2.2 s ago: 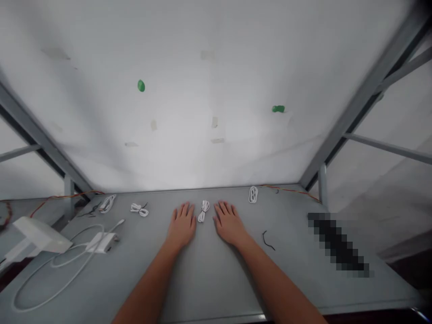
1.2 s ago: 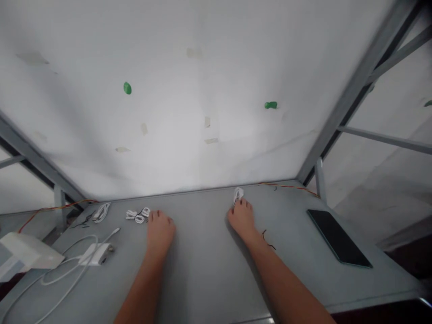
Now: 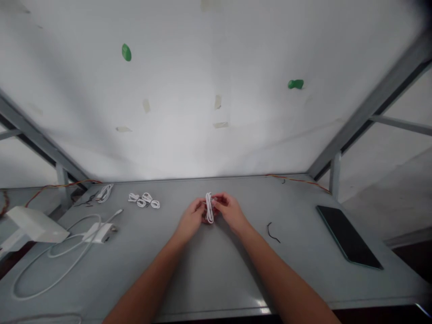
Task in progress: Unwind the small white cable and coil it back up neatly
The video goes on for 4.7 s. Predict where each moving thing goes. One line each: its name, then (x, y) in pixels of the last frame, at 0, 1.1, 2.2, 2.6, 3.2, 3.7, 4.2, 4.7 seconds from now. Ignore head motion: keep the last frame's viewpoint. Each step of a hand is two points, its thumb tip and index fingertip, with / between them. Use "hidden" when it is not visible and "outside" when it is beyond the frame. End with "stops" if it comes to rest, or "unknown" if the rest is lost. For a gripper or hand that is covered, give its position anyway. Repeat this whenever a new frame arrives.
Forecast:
small white charging cable: (209, 208) (209, 211) (207, 209) (207, 210) (205, 205) (216, 197) (214, 215) (212, 213)
left hand: (210, 201)/(211, 203) (211, 204)/(209, 201) (210, 207)/(204, 203) (208, 207)/(204, 202) (177, 196)/(174, 189) (107, 198)/(103, 198) (176, 190)/(173, 189) (178, 191)/(175, 191)
right hand: (210, 201)/(212, 198) (208, 209)/(207, 203) (207, 214)/(204, 205) (215, 214)/(207, 213) (234, 196)/(237, 197) (330, 189)/(329, 188) (260, 185)/(258, 188) (249, 194)/(250, 197)

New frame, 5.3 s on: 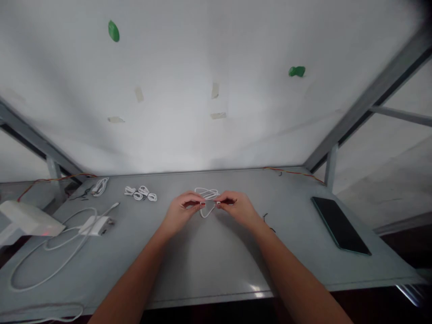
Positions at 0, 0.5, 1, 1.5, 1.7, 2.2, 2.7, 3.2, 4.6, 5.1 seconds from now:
small white charging cable: (208, 199) (202, 195) (215, 211) (209, 204) (209, 206) (217, 201) (207, 193) stops
black twist tie: (267, 223) (267, 223) (267, 223) (267, 223) (267, 223) (267, 223) (261, 221) (216, 199) (201, 194) (204, 197)
left hand: (206, 205)/(206, 203) (160, 186)/(160, 190) (210, 202)/(210, 207) (205, 193)/(206, 194) (210, 195)/(212, 196) (215, 201)/(218, 207) (203, 191)/(207, 199) (206, 194)/(207, 202) (202, 197)/(205, 198) (204, 199)/(208, 199)
right hand: (215, 204)/(214, 203) (253, 183)/(260, 187) (210, 209)/(214, 200) (214, 188)/(211, 196) (211, 188)/(209, 196) (223, 185)/(221, 192) (265, 225)/(266, 229) (213, 196)/(209, 196) (211, 204)/(203, 207) (212, 204)/(204, 203)

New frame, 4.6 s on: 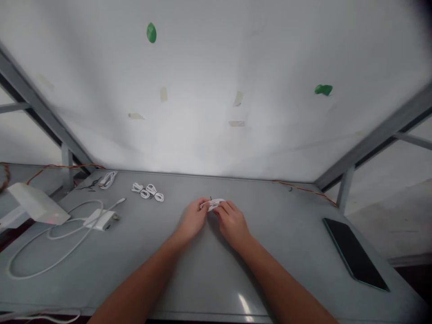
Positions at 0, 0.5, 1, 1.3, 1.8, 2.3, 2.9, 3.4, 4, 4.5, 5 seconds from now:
black twist tie: (211, 201) (214, 203) (211, 205) (209, 207) hidden hidden (215, 204) (216, 208) (210, 196) stops
left hand: (210, 203)/(213, 205) (212, 206)/(217, 206) (208, 207)/(212, 209) (207, 205)/(210, 207) (207, 216)/(212, 215) (208, 212)/(213, 212) (214, 205)/(214, 209) (216, 210)/(220, 206) (205, 197)/(208, 194) (198, 201)/(198, 191) (198, 201)/(198, 191)

